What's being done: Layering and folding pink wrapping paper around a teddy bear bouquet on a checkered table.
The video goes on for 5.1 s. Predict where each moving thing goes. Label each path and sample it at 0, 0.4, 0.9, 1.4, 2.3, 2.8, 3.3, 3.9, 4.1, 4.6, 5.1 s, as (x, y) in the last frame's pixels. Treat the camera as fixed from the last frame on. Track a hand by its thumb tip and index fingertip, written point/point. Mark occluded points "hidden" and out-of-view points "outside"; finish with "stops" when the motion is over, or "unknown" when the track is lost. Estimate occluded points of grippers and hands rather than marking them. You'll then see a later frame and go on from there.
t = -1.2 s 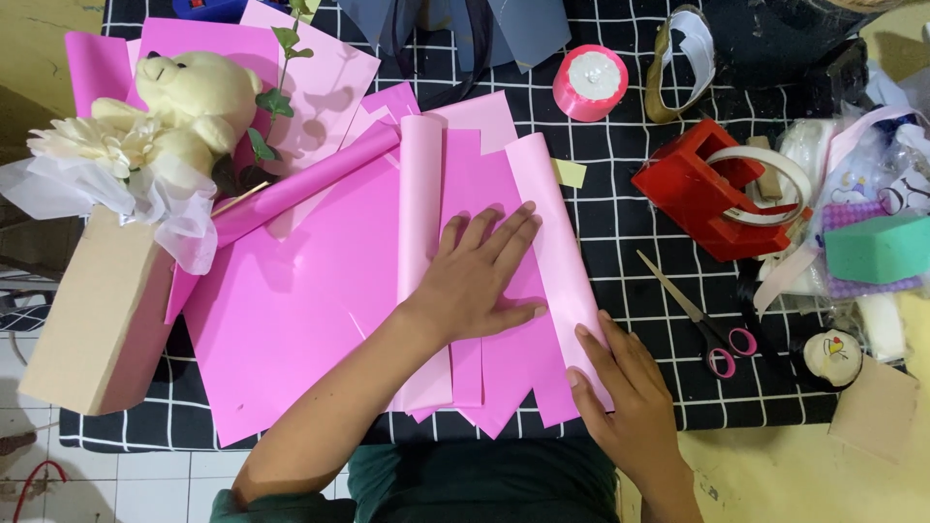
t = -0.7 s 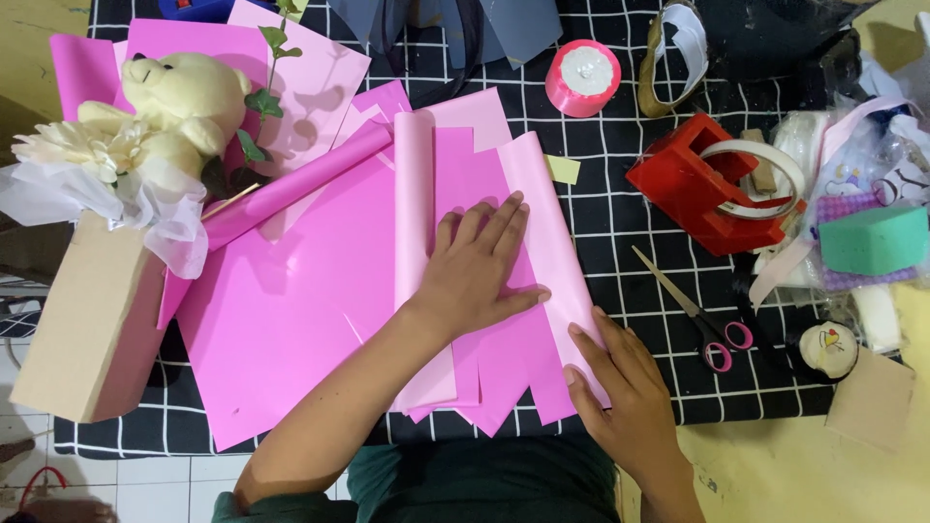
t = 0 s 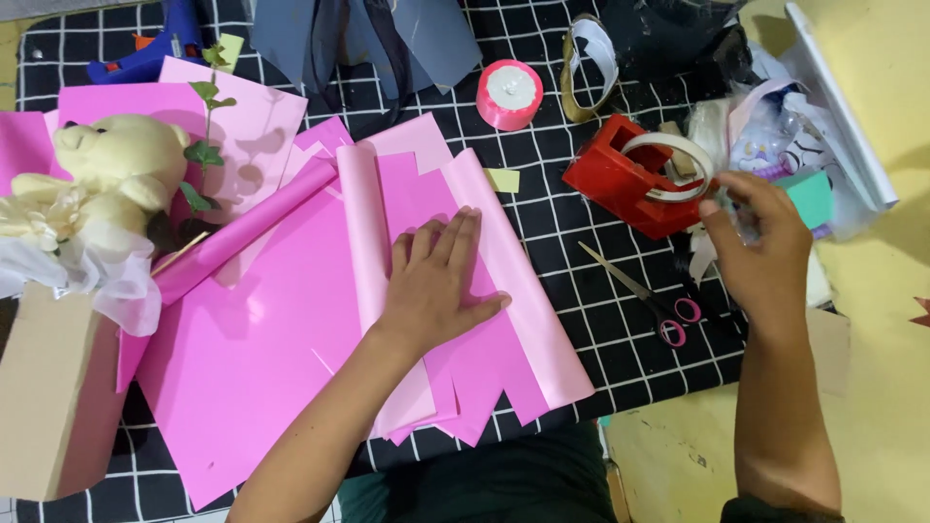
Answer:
small piece of clear tape: hidden hidden hidden hidden hidden hidden hidden (720, 195) (720, 194) (717, 219) (502, 264)
right hand: (708, 211)/(725, 179) (698, 205)/(712, 183) (718, 196)/(710, 174) (722, 183)/(715, 173) (740, 204)/(720, 188) (735, 210)/(731, 188) (731, 211)/(727, 200) (727, 209)/(729, 204) (728, 211)/(730, 203) (728, 229)/(725, 218) (518, 274)/(497, 251)

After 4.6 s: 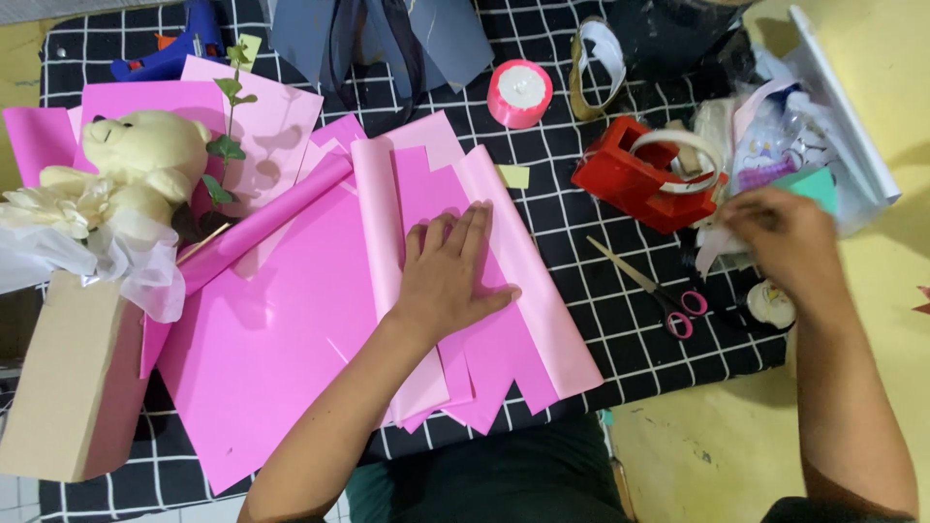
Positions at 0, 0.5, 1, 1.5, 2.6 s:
small piece of clear tape: (718, 216) (511, 261) (499, 268) (505, 268) hidden
right hand: (729, 226)/(725, 216) (527, 271)/(506, 249) (512, 271)/(501, 215) (522, 271)/(514, 233) (522, 325)/(525, 277)

